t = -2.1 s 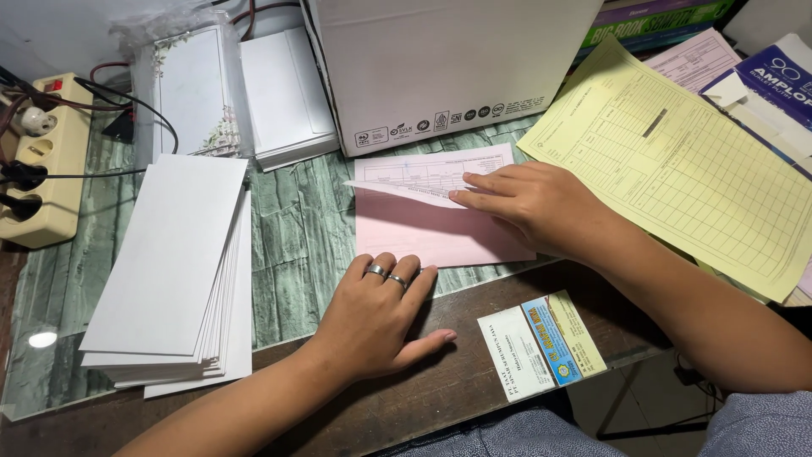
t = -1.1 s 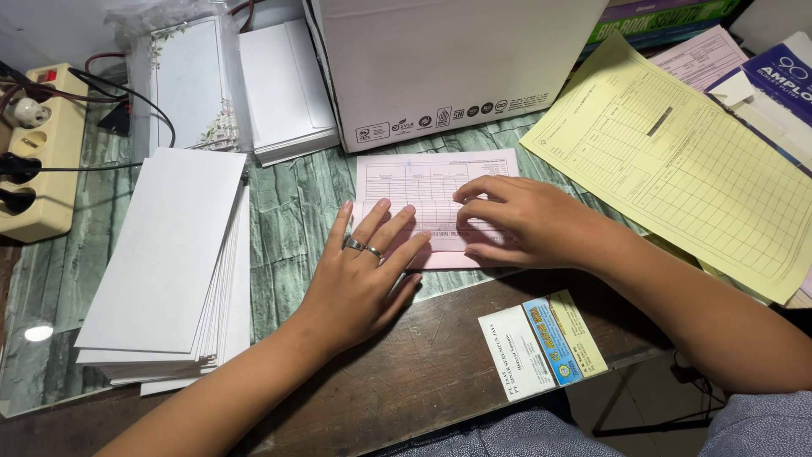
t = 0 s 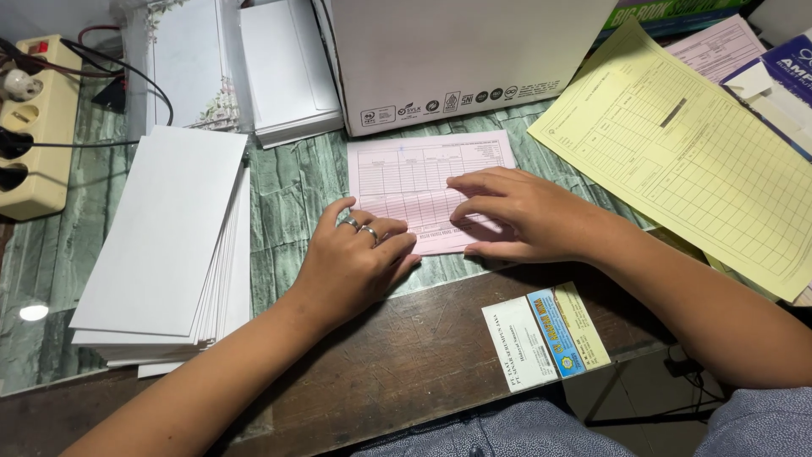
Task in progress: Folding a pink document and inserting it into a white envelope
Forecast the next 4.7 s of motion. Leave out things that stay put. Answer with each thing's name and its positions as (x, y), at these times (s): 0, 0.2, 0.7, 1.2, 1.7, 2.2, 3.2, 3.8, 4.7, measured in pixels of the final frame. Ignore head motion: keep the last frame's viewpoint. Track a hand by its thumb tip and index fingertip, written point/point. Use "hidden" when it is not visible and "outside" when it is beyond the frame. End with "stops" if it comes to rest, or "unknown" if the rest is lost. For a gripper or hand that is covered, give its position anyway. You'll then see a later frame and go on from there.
pink printed paper form: (433, 194) (430, 192) (422, 186) stops
right hand: (465, 252)/(456, 219) (469, 247)/(455, 224) (471, 233)/(457, 218) (474, 229)/(457, 217) (479, 226)/(458, 218) (482, 226)/(458, 221) (481, 226)/(456, 220) (484, 226)/(459, 217) (443, 262)/(428, 195)

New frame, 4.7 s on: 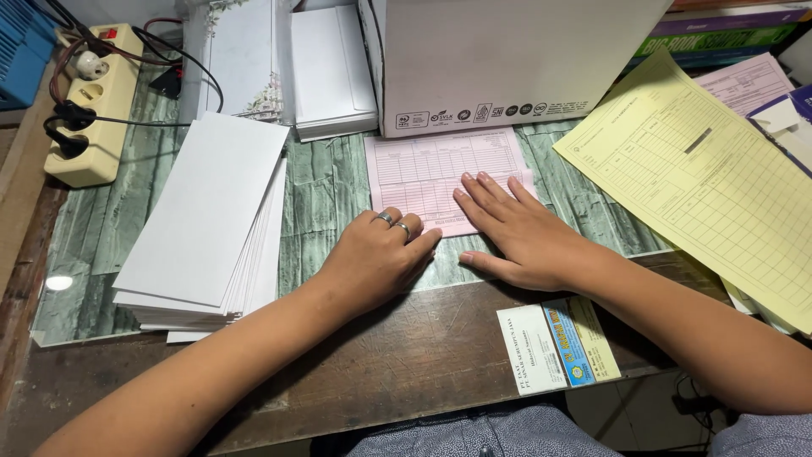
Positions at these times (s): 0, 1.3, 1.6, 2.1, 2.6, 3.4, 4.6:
pink printed paper form: (447, 183) (449, 184) (448, 183) (449, 175) (454, 187) (459, 183) (447, 204)
left hand: (432, 245)/(429, 240) (423, 245)/(399, 183) (422, 243)/(398, 181) (416, 224)/(412, 229) (415, 229)/(412, 191) (396, 187)/(384, 177) (395, 234)/(403, 175)
right hand: (462, 262)/(452, 197) (491, 238)/(510, 176) (493, 234)/(509, 174) (499, 237)/(509, 174) (529, 191)/(517, 180) (530, 162)/(522, 130) (518, 201)/(506, 159)

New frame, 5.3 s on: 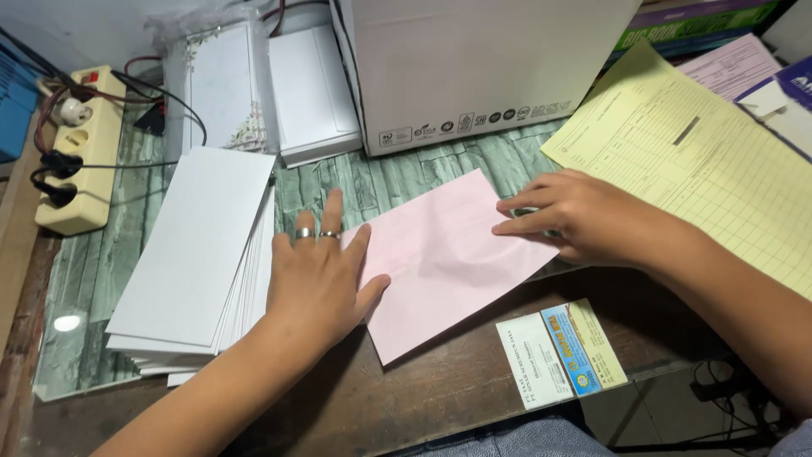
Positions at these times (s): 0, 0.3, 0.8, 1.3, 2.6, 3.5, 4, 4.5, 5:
pink printed paper form: (444, 260) (442, 266) (444, 253) (464, 220) (453, 199) (455, 211) (454, 227) (450, 231) (455, 220)
left hand: (386, 278)/(362, 227) (382, 288)/(412, 258) (413, 304)/(430, 258) (399, 273)/(402, 251) (394, 261)/(385, 213) (385, 255)/(373, 254) (391, 274)/(391, 251) (369, 297)/(417, 242) (390, 266)/(390, 259)
right hand: (529, 237)/(495, 228) (500, 257)/(481, 227) (507, 256)/(477, 240) (527, 211)/(519, 210) (532, 214)/(516, 175) (535, 209)/(519, 202) (545, 239)/(521, 231) (533, 244)/(502, 226) (537, 222)/(519, 219)

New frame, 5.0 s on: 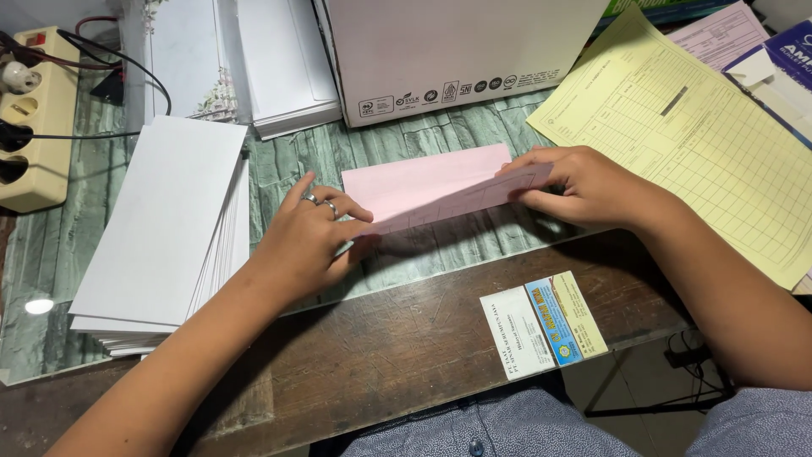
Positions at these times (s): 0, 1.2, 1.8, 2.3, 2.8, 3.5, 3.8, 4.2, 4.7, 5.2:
pink printed paper form: (438, 194) (434, 182) stops
left hand: (370, 242)/(370, 235) (452, 290)/(458, 214) (463, 261)/(453, 187) (465, 267)/(446, 185) (465, 268)/(452, 191) (463, 268)/(442, 190) (464, 268)/(441, 191) (465, 267)/(442, 191) (442, 219)/(440, 194) (429, 199)/(431, 190)
right hand: (521, 195)/(503, 192) (502, 197)/(496, 140) (493, 186)/(486, 166) (492, 183)/(488, 149) (484, 190)/(479, 143) (485, 190)/(481, 142) (484, 189)/(481, 141) (483, 192)/(482, 141) (484, 197)/(480, 142) (501, 192)/(483, 142)

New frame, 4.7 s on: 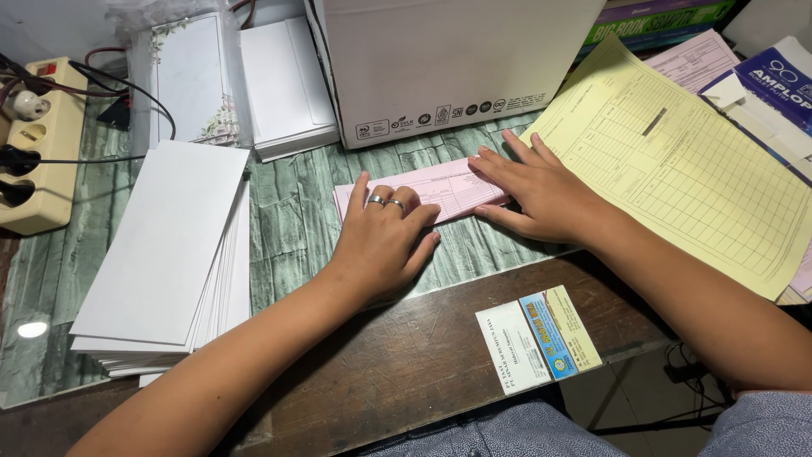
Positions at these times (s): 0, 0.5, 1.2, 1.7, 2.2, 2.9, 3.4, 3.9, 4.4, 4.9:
pink printed paper form: (422, 197) (425, 196) (426, 198) (448, 225) (446, 231) (452, 289) (456, 288) (457, 293) stops
left hand: (436, 237)/(434, 213) (424, 217)/(425, 209) (424, 215)/(428, 217) (447, 263)/(458, 252) (456, 271)/(461, 256) (462, 237)/(477, 229) (456, 241)/(470, 198) (458, 248)/(467, 202) stops
right hand: (476, 215)/(471, 162) (493, 210)/(474, 163) (498, 172)/(500, 133) (511, 160)/(493, 153) (504, 191)/(494, 178) (484, 201)/(476, 204) stops

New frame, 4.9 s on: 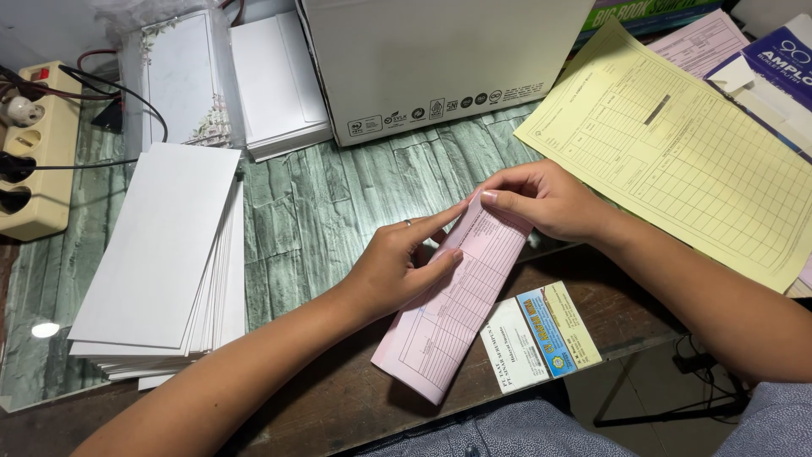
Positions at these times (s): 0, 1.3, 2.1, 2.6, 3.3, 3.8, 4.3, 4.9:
pink printed paper form: (453, 296) (509, 210) (528, 185) (522, 178) (497, 210) (479, 221) (476, 219) (472, 216)
left hand: (458, 252)/(466, 201) (451, 238)/(459, 206) (450, 240)/(461, 224) (436, 224)/(438, 224) (408, 239)/(408, 238) (427, 261)/(407, 246) (429, 257)/(410, 247) (447, 272)/(433, 272)
right hand: (480, 192)/(467, 199) (543, 108)/(533, 109) (575, 87)/(560, 95) (576, 88)/(560, 92) (537, 137)/(532, 108) (516, 159)/(514, 151) (479, 258)/(478, 253) (480, 257)/(477, 251)

